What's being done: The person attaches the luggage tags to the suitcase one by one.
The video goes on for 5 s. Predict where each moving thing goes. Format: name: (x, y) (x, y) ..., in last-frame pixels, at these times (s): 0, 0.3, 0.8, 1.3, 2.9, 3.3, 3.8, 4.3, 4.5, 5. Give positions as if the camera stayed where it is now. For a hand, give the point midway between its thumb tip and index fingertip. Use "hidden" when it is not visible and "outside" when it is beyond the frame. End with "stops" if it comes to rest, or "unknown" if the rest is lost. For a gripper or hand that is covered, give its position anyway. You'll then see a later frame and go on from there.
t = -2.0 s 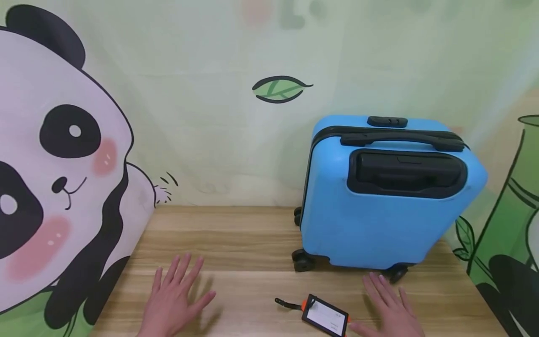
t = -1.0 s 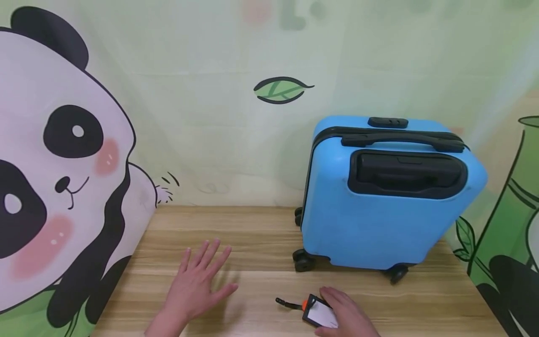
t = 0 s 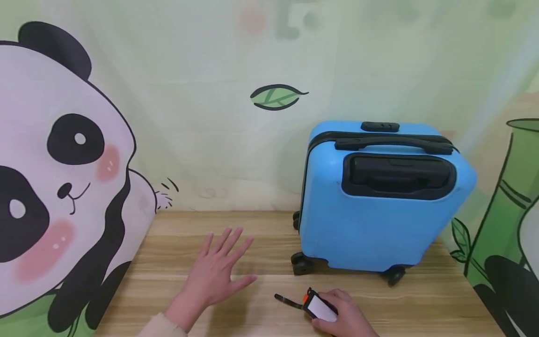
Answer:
black and orange luggage tag: (322, 310) (321, 309) (333, 304) (363, 292) (425, 244) (424, 224) (421, 217) (418, 214) (416, 214) (410, 215)
left hand: (252, 250) (260, 245) (278, 224) (315, 184) unknown
right hand: (307, 297) (309, 294) (321, 280) (350, 264) (409, 221) (411, 206) (408, 201) (405, 199) (404, 198) (399, 198)

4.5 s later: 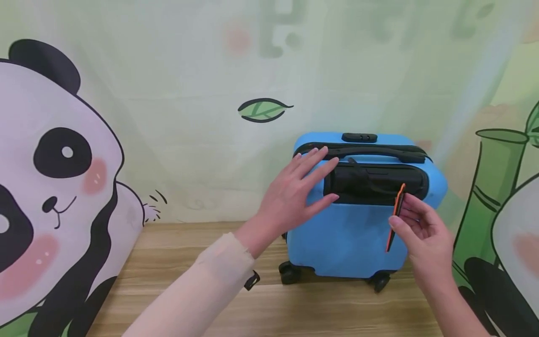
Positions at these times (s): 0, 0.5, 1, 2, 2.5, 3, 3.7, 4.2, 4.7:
black and orange luggage tag: (395, 218) (389, 218) (385, 221) (380, 221) (376, 221) (372, 220) (364, 222) (363, 220) (369, 221)
left hand: (329, 178) (348, 190) (364, 191) (361, 190) (362, 191) (359, 189) (353, 189) (352, 187) (345, 173)
right hand: (384, 203) (379, 203) (375, 206) (370, 207) (371, 206) (377, 198) (364, 198) stops

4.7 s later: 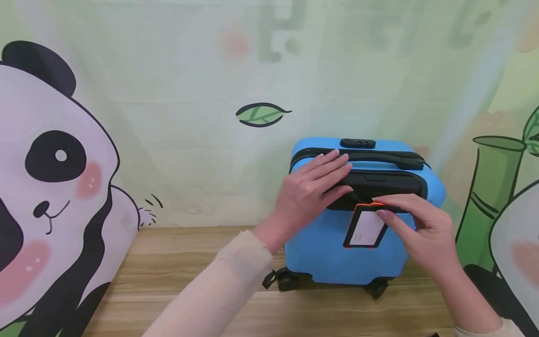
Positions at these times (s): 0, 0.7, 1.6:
black and orange luggage tag: (367, 227) (381, 222) (385, 218)
left hand: (344, 179) (342, 163) (351, 160)
right hand: (367, 203) (381, 195) (386, 190)

